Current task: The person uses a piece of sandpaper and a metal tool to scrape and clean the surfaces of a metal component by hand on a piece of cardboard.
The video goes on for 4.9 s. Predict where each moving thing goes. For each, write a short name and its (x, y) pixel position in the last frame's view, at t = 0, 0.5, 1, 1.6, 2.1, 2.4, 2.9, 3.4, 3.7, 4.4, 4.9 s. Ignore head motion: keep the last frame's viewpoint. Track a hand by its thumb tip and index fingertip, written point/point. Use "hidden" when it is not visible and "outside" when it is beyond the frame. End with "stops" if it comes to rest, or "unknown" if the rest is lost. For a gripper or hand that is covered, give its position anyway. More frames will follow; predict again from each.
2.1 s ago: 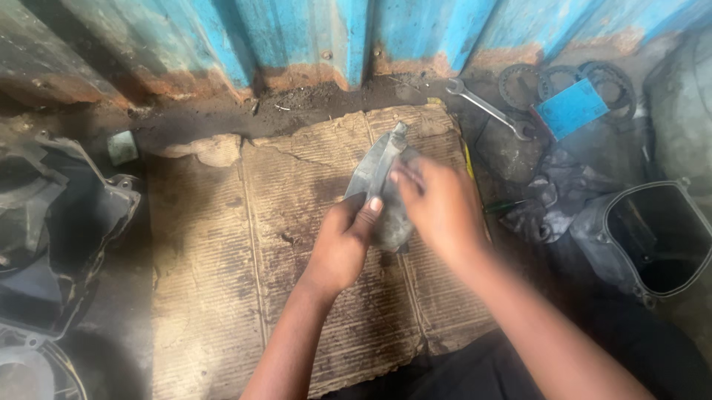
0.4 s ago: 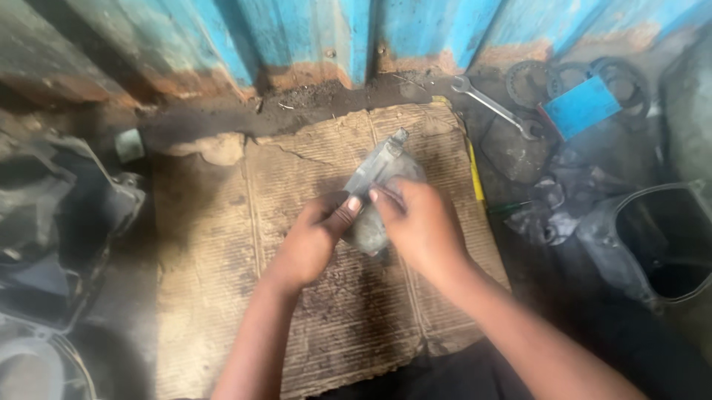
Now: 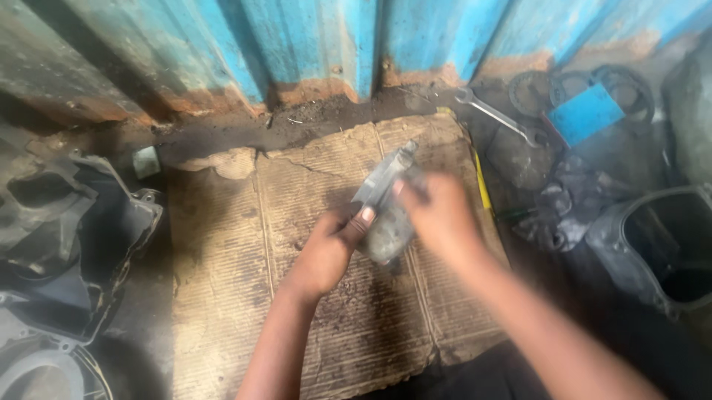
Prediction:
grey metal engine cover: (388, 206) (392, 201) (387, 211) (388, 208) (386, 212) (391, 205) (390, 206) (392, 210) (387, 214) (375, 215) (382, 208)
folded reddish-brown sandpaper: (412, 183) (399, 207) (414, 186) (418, 183) (421, 189) (401, 205) (388, 208) (446, 167) (437, 182) (384, 198) (380, 214)
left hand: (371, 210)/(381, 218) (371, 212)/(380, 220) (374, 215)/(378, 219) (374, 214)/(382, 227) (375, 219)/(385, 231) (378, 217)/(380, 243) (376, 215)/(379, 240) (379, 212)/(384, 231) (359, 210)/(367, 229) (354, 206)/(363, 215) (360, 207)/(367, 213)
right hand: (396, 186)/(394, 185) (389, 206)/(396, 202) (402, 186)/(421, 206) (406, 182)/(427, 203) (408, 191)/(426, 198) (388, 206)/(395, 208) (386, 216)/(403, 221) (445, 175)/(459, 172) (439, 173)/(449, 167) (384, 221)/(380, 193) (375, 228)/(365, 207)

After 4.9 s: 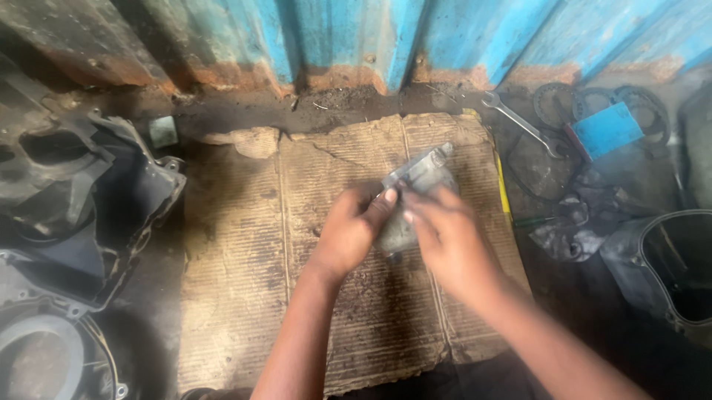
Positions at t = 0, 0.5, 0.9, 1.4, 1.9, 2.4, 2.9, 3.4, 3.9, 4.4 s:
grey metal engine cover: (416, 197) (414, 197) (416, 204) (416, 203) (417, 203) (422, 204) (423, 203) (417, 209) (415, 212) (421, 202)
folded reddish-brown sandpaper: (412, 202) (416, 201) (449, 229) (375, 378) stops
dirty grey rag: (578, 220) (578, 220) (578, 220) (568, 229) (559, 194) (536, 180) (548, 186) (515, 204) (501, 205) (510, 170)
left hand: (395, 193)/(398, 201) (396, 194)/(401, 205) (395, 196)/(395, 217) (389, 196)/(397, 198) (394, 194)/(399, 209) (396, 194)/(402, 206) (399, 194)/(401, 214) (401, 197)/(397, 218) (401, 202)/(403, 215) (402, 201)/(403, 208)
right hand: (409, 216)/(401, 193) (416, 212)/(404, 190) (446, 241)/(432, 222) (561, 242)/(570, 223) (551, 203)/(552, 195) (610, 130)/(629, 118) (609, 143)/(664, 90) (427, 186)/(429, 183) (414, 198)/(421, 198) (569, 134)/(576, 119)

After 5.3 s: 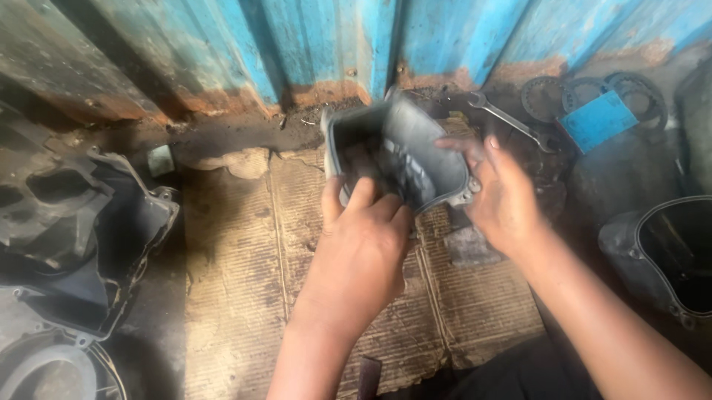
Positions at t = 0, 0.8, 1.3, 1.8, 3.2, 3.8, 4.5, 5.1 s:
grey metal engine cover: (395, 156) (387, 174) (389, 171) (385, 200) (380, 206) (384, 215) (384, 201) (394, 199)
folded reddish-brown sandpaper: (369, 378) (369, 378) (369, 378) (369, 378) (385, 248) (371, 199) (370, 181) (359, 189)
dirty grey rag: (478, 239) (478, 239) (490, 220) (637, 170) (612, 183) stops
left hand: (385, 249)/(399, 232) (366, 237)/(372, 218) (366, 233)/(373, 204) (356, 207)/(360, 203) (336, 192)/(343, 199) (342, 199)/(347, 201) (350, 188)/(351, 195) (353, 190)/(350, 181)
right hand: (494, 143)/(440, 151) (433, 194)/(426, 183) (510, 203)/(518, 187) outside (393, 258)/(375, 250) (371, 201)/(366, 191) (369, 177)/(371, 171) (372, 197)/(372, 188)

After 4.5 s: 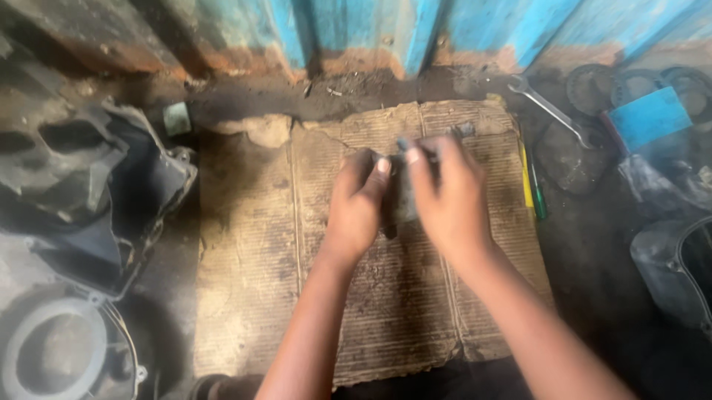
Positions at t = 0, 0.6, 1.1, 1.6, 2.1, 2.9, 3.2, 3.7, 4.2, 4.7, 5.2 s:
folded reddish-brown sandpaper: (421, 153) (407, 162) (407, 167) (415, 159) (427, 151) (418, 153) (415, 160) (413, 161) (462, 134) (397, 158) (398, 164)
left hand: (385, 161)/(383, 169) (388, 163)/(383, 153) (387, 169)/(385, 168) (385, 167)/(383, 172) (385, 166)/(383, 174) (387, 165)/(386, 169) (388, 162)/(386, 171) (387, 164)/(386, 169) (386, 162)/(385, 177) (388, 165)/(386, 173) (388, 165)/(387, 155)
right hand: (411, 150)/(414, 144) (412, 172)/(413, 162) (406, 181)/(417, 163) (409, 171)/(422, 163) (422, 158)/(419, 152) (417, 158)/(410, 161) (407, 164)/(405, 161) (414, 165)/(406, 165) (488, 116)/(459, 123) (405, 175)/(402, 148) (406, 181)/(403, 147)

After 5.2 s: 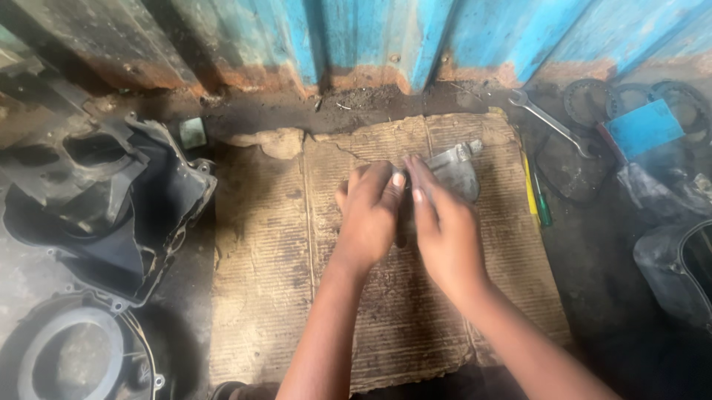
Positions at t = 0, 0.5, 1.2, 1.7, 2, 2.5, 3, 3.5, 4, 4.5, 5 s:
folded reddish-brown sandpaper: (413, 174) (415, 172) (438, 171) (419, 175) (430, 180) (440, 165) (429, 164) (411, 163) (411, 165) (413, 159) (423, 178)
left hand: (398, 176)/(396, 167) (396, 177)/(397, 173) (398, 173)/(399, 174) (400, 174)/(400, 172) (398, 172)/(397, 163) (400, 174)/(400, 173) (406, 172)/(403, 166) (397, 170)/(391, 163) (397, 165)/(386, 151) (402, 170)/(398, 162) (400, 165)/(389, 152)
right hand: (417, 191)/(413, 159) (415, 186)/(411, 157) (444, 181)/(442, 148) (419, 191)/(413, 164) (425, 192)/(424, 171) (442, 171)/(434, 152) (422, 169)/(416, 149) (422, 189)/(416, 157) (420, 204)/(416, 156) (425, 207)/(419, 163) (413, 182)/(415, 145)

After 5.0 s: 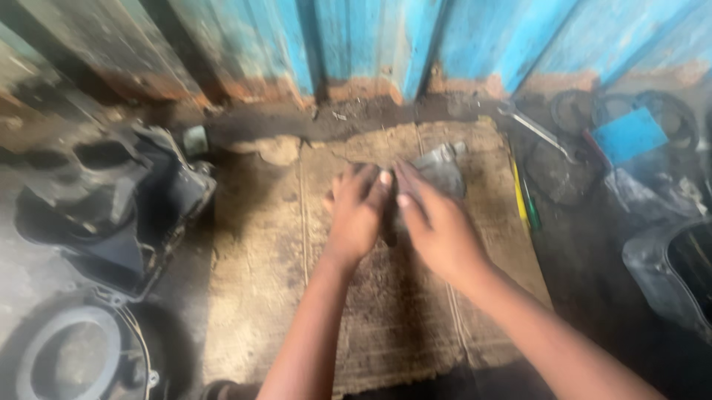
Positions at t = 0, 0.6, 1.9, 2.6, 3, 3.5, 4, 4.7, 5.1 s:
grey metal engine cover: (428, 188) (425, 188) (424, 188) (420, 190) (417, 197) stops
folded reddish-brown sandpaper: (402, 180) (399, 183) (398, 182) (416, 184) (426, 175) (412, 182) (412, 190) (431, 163) (452, 153)
left hand: (386, 171)/(378, 161) (385, 177)/(383, 172) (385, 177)/(381, 176) (383, 178)/(380, 175) (380, 179)/(380, 176) (376, 180)/(376, 174) (380, 182)/(382, 179) stops
right hand: (393, 184)/(395, 151) (402, 200)/(397, 170) (401, 194)/(396, 161) (416, 191)/(404, 178) (426, 186)/(418, 168) (410, 187)/(399, 183) (413, 191)/(400, 185) (436, 170)/(408, 161) (442, 171)/(440, 171)

